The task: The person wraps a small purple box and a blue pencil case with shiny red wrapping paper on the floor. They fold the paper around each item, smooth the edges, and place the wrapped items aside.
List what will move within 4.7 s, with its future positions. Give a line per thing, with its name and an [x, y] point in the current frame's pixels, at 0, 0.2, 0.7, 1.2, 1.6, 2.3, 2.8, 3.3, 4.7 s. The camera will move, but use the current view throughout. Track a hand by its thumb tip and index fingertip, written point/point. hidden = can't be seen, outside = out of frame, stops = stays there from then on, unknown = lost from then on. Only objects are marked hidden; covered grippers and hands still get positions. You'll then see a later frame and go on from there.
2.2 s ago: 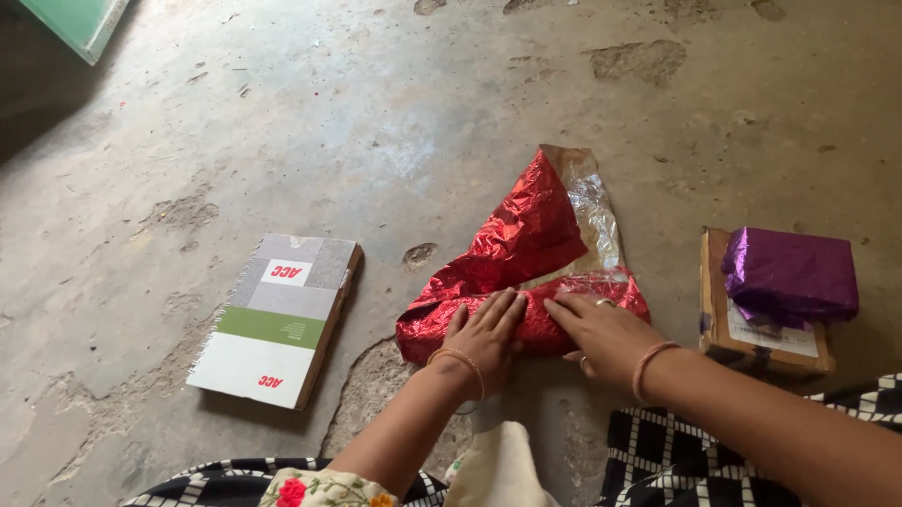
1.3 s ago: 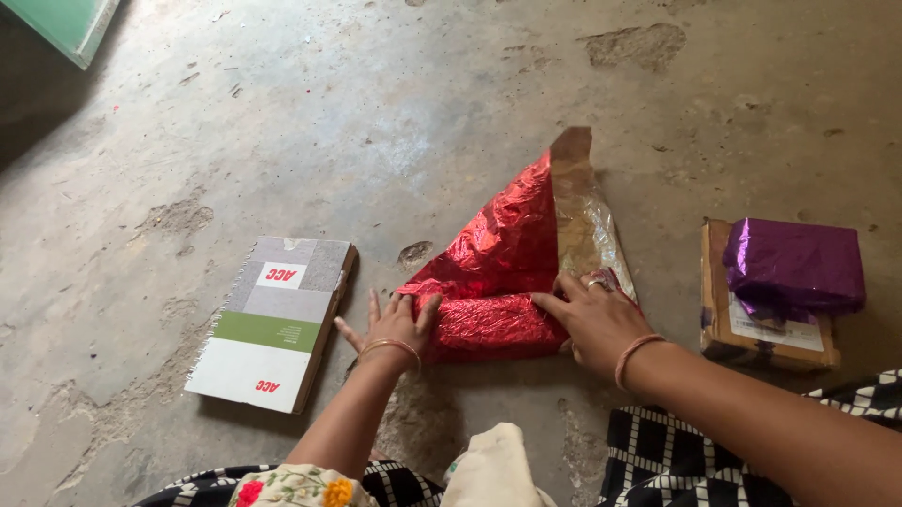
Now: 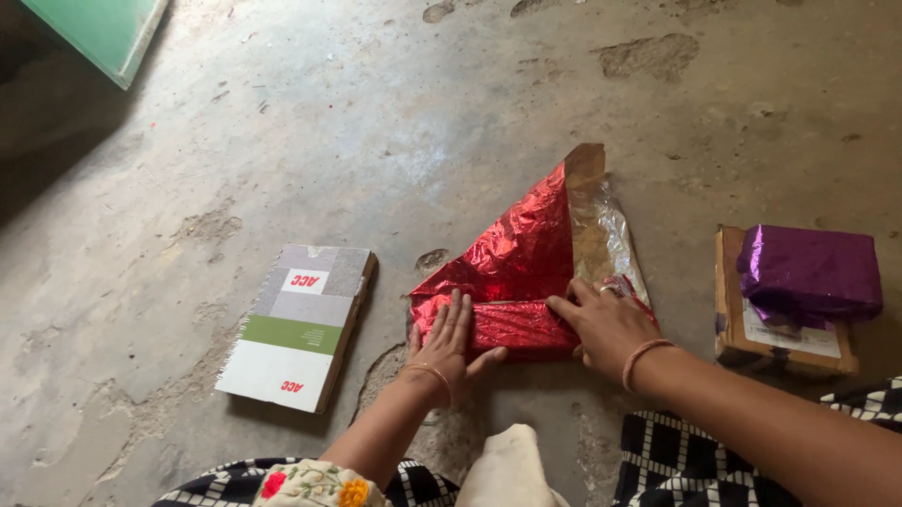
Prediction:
left hand: [502, 358]/[461, 297] [442, 374]/[404, 296] [428, 367]/[411, 343] [409, 367]/[407, 353] [418, 354]/[405, 346] [421, 373]/[420, 362] [418, 296]/[416, 293] [506, 340]/[512, 293] [492, 374]/[492, 309]

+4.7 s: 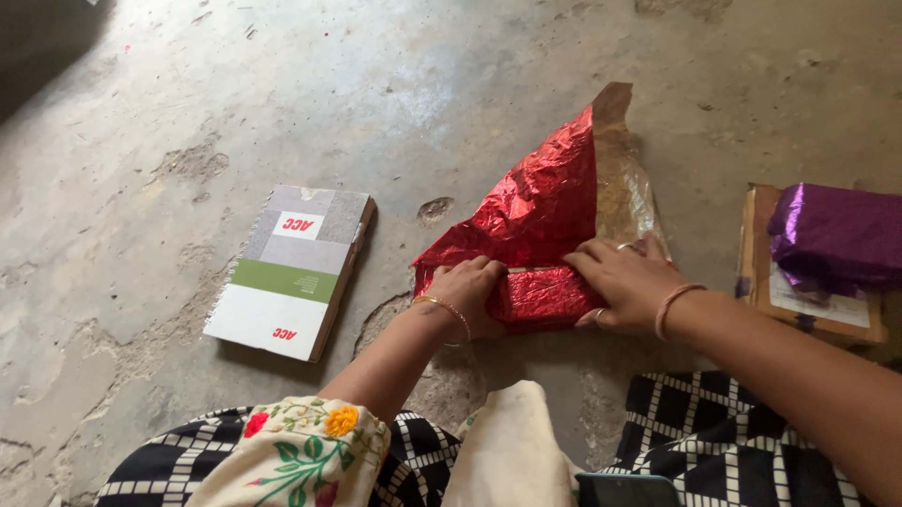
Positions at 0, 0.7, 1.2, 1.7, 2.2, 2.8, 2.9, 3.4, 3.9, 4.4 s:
left hand: [498, 336]/[501, 270] [448, 336]/[455, 275] [474, 275]/[479, 267] [423, 239]/[398, 218] [501, 279]/[501, 266] [435, 272]/[424, 278] [437, 270]/[420, 289] [445, 273]/[432, 284] [419, 274]/[430, 267] [466, 264]/[482, 254]

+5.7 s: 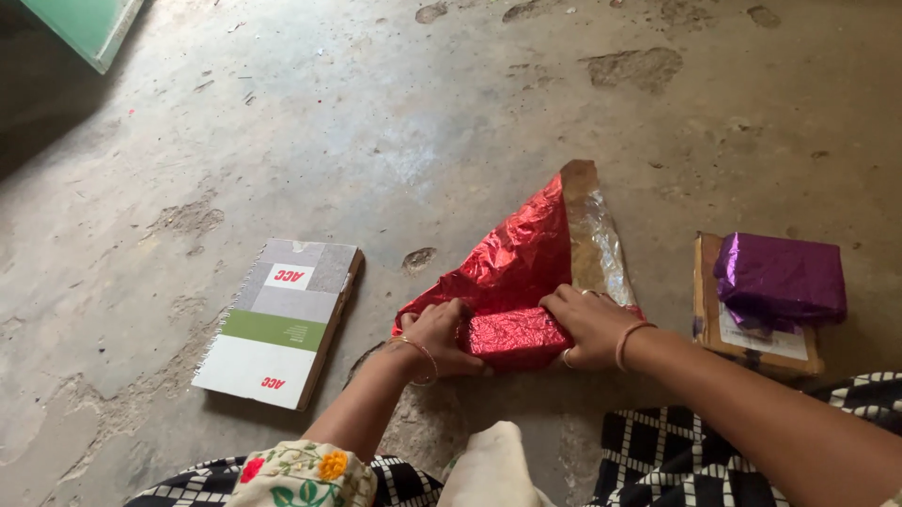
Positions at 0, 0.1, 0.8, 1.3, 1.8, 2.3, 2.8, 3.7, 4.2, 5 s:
left hand: [484, 378]/[466, 307] [484, 379]/[465, 312] [489, 376]/[468, 335] [479, 337]/[458, 332] [429, 307]/[383, 280] [458, 306]/[442, 275] [473, 291]/[463, 282] [502, 355]/[505, 316] [418, 362]/[429, 341] [394, 346]/[403, 338]
right hand: [566, 358]/[544, 303] [565, 359]/[545, 305] [557, 374]/[546, 326] [553, 367]/[551, 323] [554, 369]/[550, 333] [555, 362]/[551, 328] [555, 360]/[550, 322] [549, 341]/[536, 312] [541, 340]/[535, 311] [543, 344]/[537, 311]

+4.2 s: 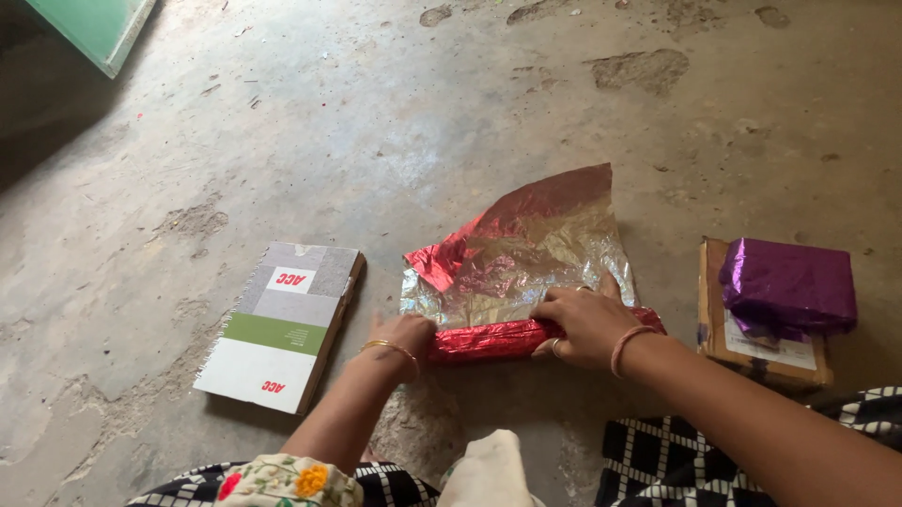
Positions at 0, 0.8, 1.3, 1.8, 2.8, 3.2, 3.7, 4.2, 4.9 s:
left hand: [417, 368]/[429, 347] [393, 352]/[403, 343] [415, 334]/[408, 331] [414, 325]/[393, 317] [485, 347]/[490, 325] [487, 351]/[490, 325] [486, 353]/[488, 323] [463, 359]/[458, 329] [460, 352]/[440, 329]
right hand: [544, 350]/[537, 319] [545, 354]/[540, 318] [550, 347]/[538, 315] [550, 345]/[538, 315] [616, 339]/[592, 314] [649, 286]/[632, 273] [590, 346]/[582, 313] [593, 340]/[582, 310] [572, 337]/[586, 311]

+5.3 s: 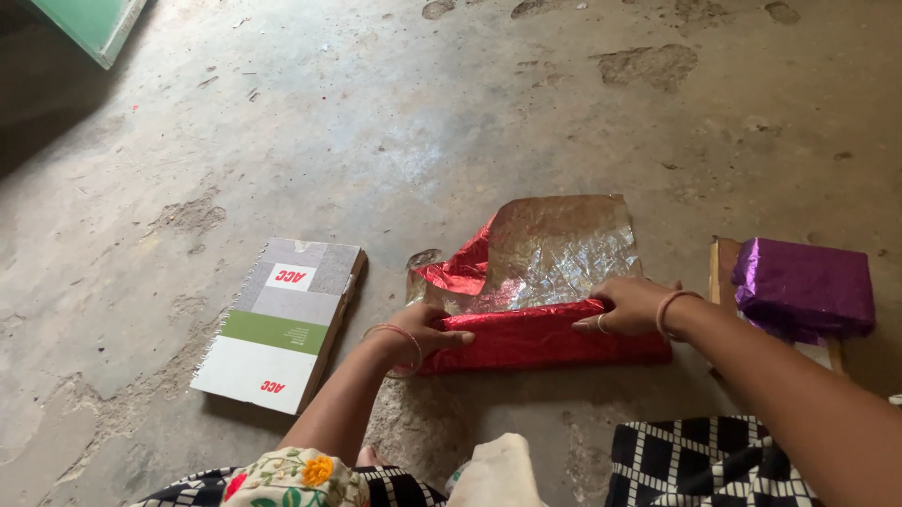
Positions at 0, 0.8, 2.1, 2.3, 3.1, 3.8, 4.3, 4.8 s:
left hand: [469, 340]/[448, 321] [476, 333]/[453, 296] [493, 391]/[473, 301] [473, 373]/[452, 300] [421, 331]/[415, 333] [408, 336]/[396, 319] [506, 367]/[496, 313] [496, 374]/[493, 322]
right hand: [576, 329]/[591, 311] [559, 332]/[572, 293] [587, 376]/[575, 287] [589, 387]/[572, 312] [552, 371]/[545, 325] [555, 366]/[543, 323] [558, 363]/[543, 317] [571, 354]/[573, 308]

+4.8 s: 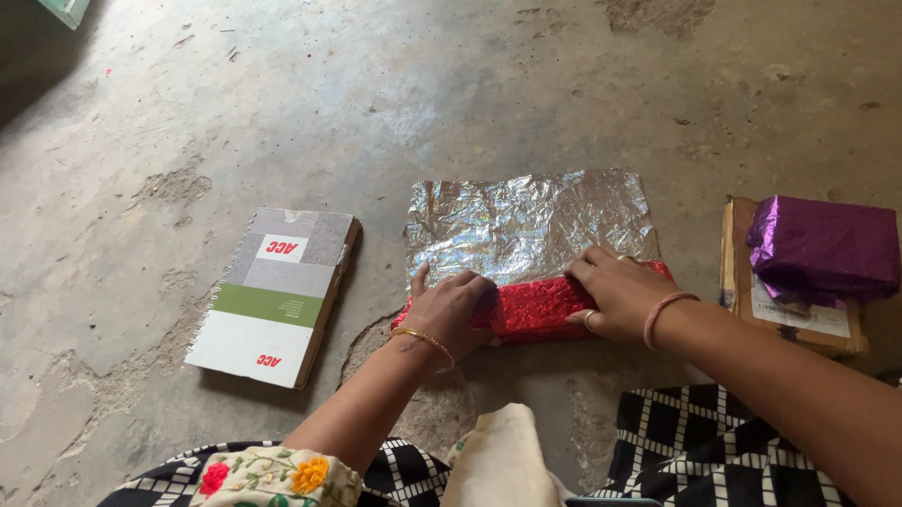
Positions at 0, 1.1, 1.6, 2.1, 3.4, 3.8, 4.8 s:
left hand: [495, 344]/[491, 292] [492, 341]/[487, 291] [528, 352]/[483, 258] [531, 356]/[483, 279] [496, 349]/[521, 280] [497, 350]/[522, 282] [509, 333]/[523, 279]
right hand: [572, 323]/[574, 276] [564, 337]/[549, 265] [574, 313]/[560, 284] [576, 316]/[558, 278] [619, 253]/[648, 259] [622, 253]/[651, 276] [642, 248]/[649, 254]

